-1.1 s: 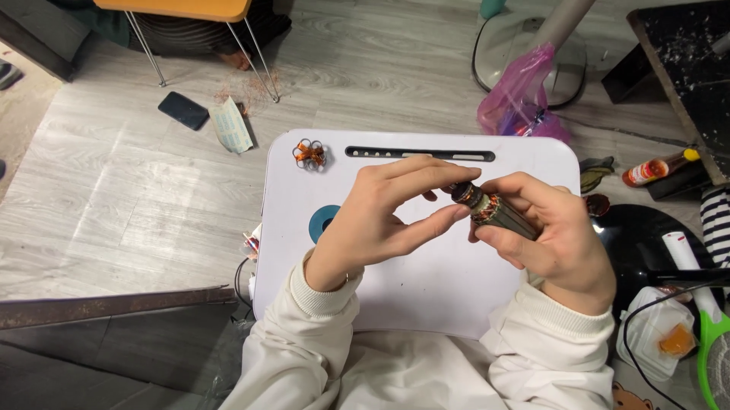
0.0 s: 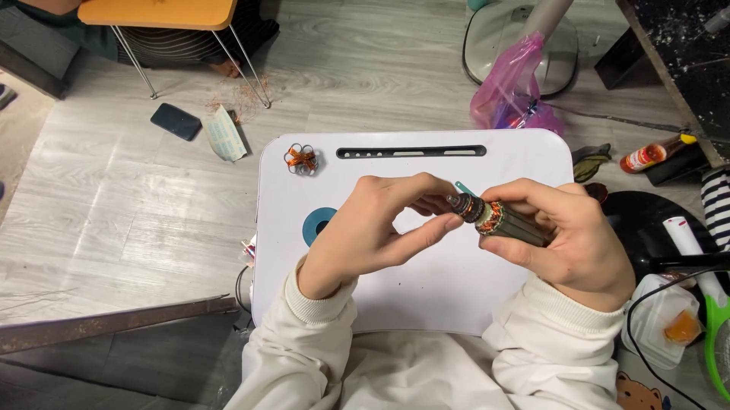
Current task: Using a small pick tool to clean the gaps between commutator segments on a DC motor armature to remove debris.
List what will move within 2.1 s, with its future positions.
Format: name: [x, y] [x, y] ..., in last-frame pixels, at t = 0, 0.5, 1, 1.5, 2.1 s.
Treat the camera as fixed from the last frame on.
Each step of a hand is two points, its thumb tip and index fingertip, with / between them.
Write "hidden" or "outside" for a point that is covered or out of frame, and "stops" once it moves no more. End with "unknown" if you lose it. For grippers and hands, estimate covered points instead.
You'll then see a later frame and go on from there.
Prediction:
DC motor armature with copper windings: [497, 220] [486, 210] [482, 210] [481, 210] [478, 214]
left hand: [458, 222]/[453, 205] [448, 200]/[438, 210] [444, 198]/[447, 206] [446, 199]/[445, 207] [447, 200]/[463, 176]
right hand: [485, 246]/[480, 207] [471, 227]/[494, 182] [466, 218]/[475, 180] [470, 217]/[472, 184] [488, 222]/[477, 193]

